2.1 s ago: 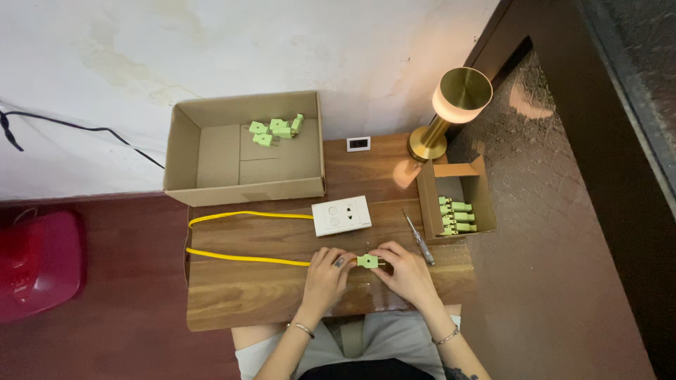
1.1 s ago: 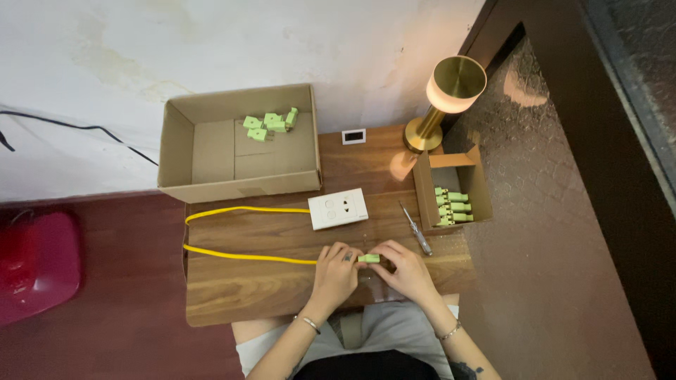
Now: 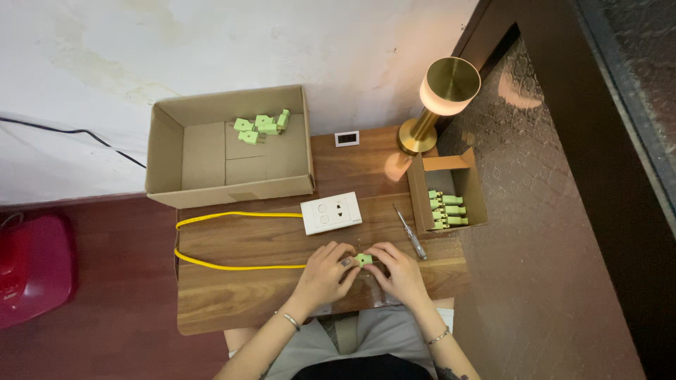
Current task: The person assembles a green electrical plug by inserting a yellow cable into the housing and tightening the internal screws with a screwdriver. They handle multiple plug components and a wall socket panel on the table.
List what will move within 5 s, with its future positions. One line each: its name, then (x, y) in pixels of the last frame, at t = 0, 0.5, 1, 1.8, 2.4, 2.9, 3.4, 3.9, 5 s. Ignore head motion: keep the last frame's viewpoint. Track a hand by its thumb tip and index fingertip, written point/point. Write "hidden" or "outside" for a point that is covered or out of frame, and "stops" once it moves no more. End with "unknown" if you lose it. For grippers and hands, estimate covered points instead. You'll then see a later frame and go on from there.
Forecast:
left hand: (357, 270)/(353, 268) (350, 247)/(354, 244) (350, 245)/(348, 246) (358, 266)/(357, 266) (360, 262)/(360, 261) (358, 268)/(361, 263) (356, 268)/(362, 265) (355, 267)/(358, 264) (351, 270)/(361, 259)

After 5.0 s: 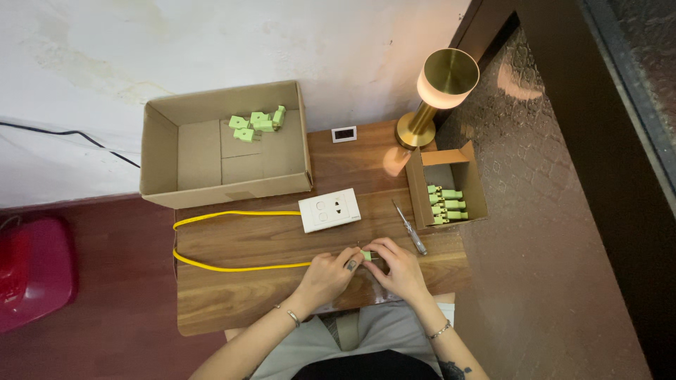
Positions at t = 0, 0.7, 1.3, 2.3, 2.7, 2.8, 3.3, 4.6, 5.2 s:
green electrical plug: (367, 255) (367, 259) (356, 253) (344, 237) (345, 237) (345, 237) (350, 236) (365, 239) (364, 238)
left hand: (351, 267)/(361, 256) (352, 268)/(363, 261) (349, 263)/(354, 250) (341, 245)/(341, 237) (342, 245)/(342, 237) (342, 244)/(342, 236) (347, 243)/(346, 236) (362, 247)/(364, 243) (360, 246)/(363, 239)
right hand: (366, 263)/(364, 252) (365, 267)/(362, 252) (378, 244)/(368, 232) (359, 242)/(359, 240) (359, 243)/(359, 241) (360, 244)/(361, 242) (365, 242)/(364, 240) (382, 254)/(379, 246) (415, 255)/(420, 250)

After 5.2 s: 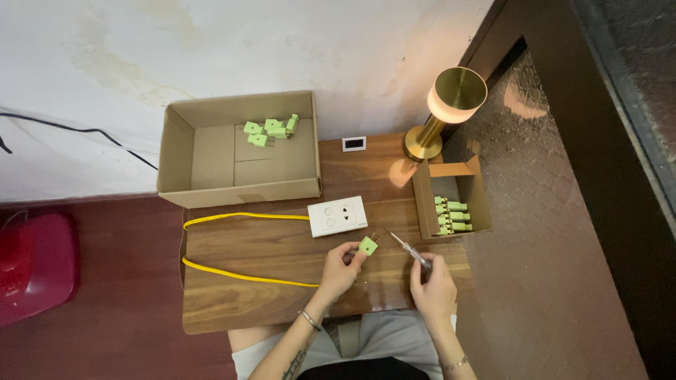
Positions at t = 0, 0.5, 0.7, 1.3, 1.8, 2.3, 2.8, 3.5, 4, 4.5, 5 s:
clear-handled screwdriver: (411, 250) (398, 267) (395, 267) (393, 266) (390, 262) (389, 262) (391, 263) (388, 261) stops
right hand: (418, 264)/(422, 260) (407, 279)/(410, 271) (404, 278)/(406, 272) (401, 278)/(404, 270) (393, 270)/(401, 271) (391, 268)/(395, 266) (394, 270)/(399, 269) (389, 267)/(396, 266) (395, 267)/(400, 260) (393, 263)/(394, 259) (393, 265)/(394, 264)

